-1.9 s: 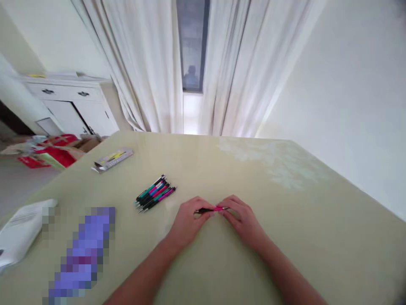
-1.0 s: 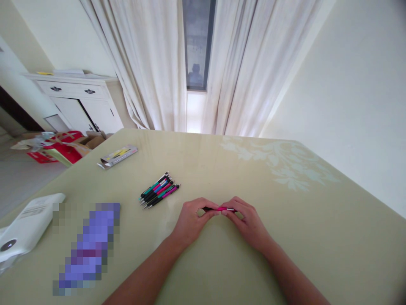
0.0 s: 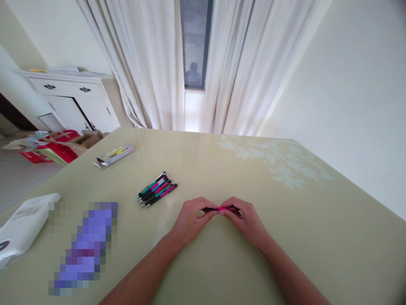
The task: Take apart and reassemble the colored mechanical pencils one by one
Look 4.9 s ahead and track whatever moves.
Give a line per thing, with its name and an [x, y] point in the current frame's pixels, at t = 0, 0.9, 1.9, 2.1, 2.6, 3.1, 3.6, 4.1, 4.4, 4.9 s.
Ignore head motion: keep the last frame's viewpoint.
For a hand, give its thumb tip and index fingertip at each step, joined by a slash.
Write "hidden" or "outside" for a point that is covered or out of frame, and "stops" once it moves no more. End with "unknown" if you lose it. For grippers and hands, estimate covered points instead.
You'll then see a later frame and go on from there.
pink mechanical pencil: [219, 208] [219, 209] [224, 202] [225, 201] [225, 203] [226, 202] [225, 203] [226, 202] [226, 203] [228, 197]
left hand: [218, 211]/[221, 209] [218, 210]/[221, 209] [212, 198]/[213, 200] [211, 198]/[211, 197] [212, 203]/[213, 200] [211, 201]/[212, 196] [212, 203]/[212, 202] [212, 202]/[212, 199] [212, 202]/[212, 202] [208, 196]/[206, 193]
right hand: [221, 209]/[221, 212] [222, 206]/[223, 213] [226, 200]/[226, 207] [227, 199]/[227, 207] [229, 197]/[228, 210] [228, 199]/[227, 209] [228, 199]/[227, 210] [228, 198]/[228, 208] [227, 199]/[227, 210] [232, 195]/[231, 203]

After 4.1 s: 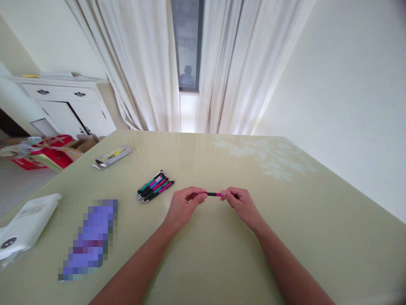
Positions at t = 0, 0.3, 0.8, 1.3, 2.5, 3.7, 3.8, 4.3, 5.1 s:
pink mechanical pencil: [219, 195] [219, 196] [221, 190] [227, 188] [229, 190] [257, 181] [259, 182] [260, 187] [260, 186]
purple mechanical pencil barrel: hidden hidden hidden hidden hidden [196, 193] [196, 193] [199, 192] [212, 197]
left hand: [207, 195]/[207, 193] [207, 195]/[207, 195] [203, 189]/[201, 187] [202, 189]/[202, 186] [209, 197]/[209, 197] [194, 194]/[197, 194] [194, 194]/[198, 194] [196, 194]/[200, 193] [205, 200]/[207, 198]
right hand: [222, 190]/[222, 201] [220, 191]/[221, 202] [224, 188]/[224, 195] [228, 185]/[228, 192] [245, 182]/[235, 189] [263, 186]/[261, 184] [267, 187]/[263, 183] [258, 182]/[258, 183] [242, 180]/[241, 175]

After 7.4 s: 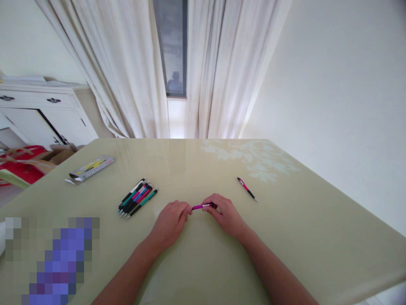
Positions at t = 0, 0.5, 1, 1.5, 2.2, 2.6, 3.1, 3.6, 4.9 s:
purple mechanical pencil barrel: [203, 206] [205, 202] [213, 195] stops
black pencil grip section: [190, 208] [184, 205] [180, 204] [181, 208] [181, 205] [177, 204] [175, 201] hidden hidden
thin black refill tube: hidden [192, 204] [192, 200] [194, 206] [200, 201] [205, 199] [205, 198] [193, 203] [194, 208]
left hand: [191, 208]/[191, 216] [185, 206]/[192, 206] [189, 201]/[188, 206] [193, 208]/[189, 211] [189, 203]/[190, 205] [182, 203]/[184, 203] [180, 202]/[180, 200] [191, 210]/[193, 214] [193, 208]/[196, 206]
right hand: [203, 207]/[202, 208] [207, 204]/[203, 202] [213, 198]/[211, 196] [207, 203]/[209, 195] [211, 200]/[210, 203] [214, 200]/[213, 202] [214, 200]/[212, 201] [199, 212]/[198, 209] [203, 203]/[204, 205]

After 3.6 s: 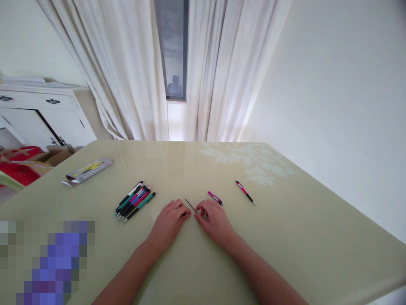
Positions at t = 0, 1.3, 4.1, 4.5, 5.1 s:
left hand: [189, 214]/[191, 218] [192, 212]/[194, 209] [182, 197]/[188, 197] [182, 197]/[187, 197] [187, 212]/[188, 216]
right hand: [197, 216]/[196, 213] [201, 207]/[202, 208] unknown

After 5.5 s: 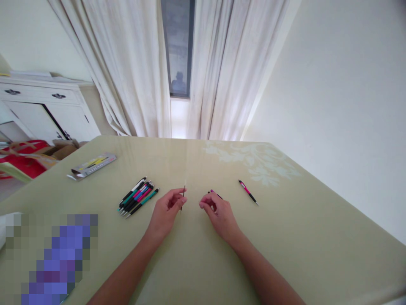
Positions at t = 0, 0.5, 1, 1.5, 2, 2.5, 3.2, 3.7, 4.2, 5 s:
purple mechanical pencil barrel: [216, 195] [216, 195] [216, 195] [216, 195] [216, 195] [216, 195] [216, 195] [216, 195] [214, 195] [204, 207]
black pencil grip section: [210, 197] [210, 197] [210, 197] [210, 197] [204, 199] [200, 201] [194, 204] [195, 208] [179, 207] [186, 210]
thin black refill tube: [183, 197] [182, 199] [184, 201] [182, 199] [185, 202] [175, 198] [180, 198] [184, 200] [190, 200] [193, 207]
left hand: [186, 197]/[186, 194] [187, 194]/[181, 197] [191, 199]/[184, 201] [187, 194]/[181, 198] [194, 203]/[188, 204] [182, 192]/[179, 190] [189, 198]/[190, 196] [193, 202]/[190, 192] [191, 202]/[192, 204] [196, 212]/[197, 206]
right hand: [201, 202]/[201, 204] [196, 207]/[194, 208] [196, 207]/[197, 208] [197, 208]/[197, 209] [197, 207]/[203, 203] [207, 206]/[203, 201] [201, 206]/[199, 204] [204, 200]/[206, 196] [212, 196]/[212, 197] [202, 207]/[199, 208]

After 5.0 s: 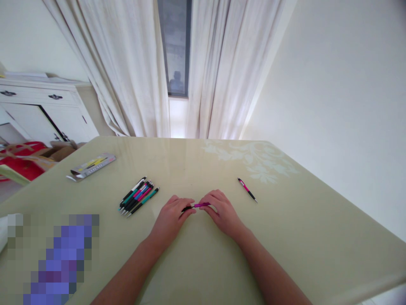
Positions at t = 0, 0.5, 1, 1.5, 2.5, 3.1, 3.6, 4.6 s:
black pencil grip section: [187, 208] [189, 206] [187, 206] [192, 199] [193, 198] [194, 200] stops
left hand: [196, 210]/[197, 205] [195, 208]/[197, 209] [194, 206]/[196, 200] [189, 199]/[188, 196] [186, 195]/[188, 199] [188, 198]/[189, 200] [191, 201]/[191, 198] [191, 198]/[193, 206]
right hand: [202, 205]/[199, 206] [199, 207]/[197, 205] [202, 200]/[203, 210] [207, 195]/[206, 206] [209, 194]/[208, 209] stops

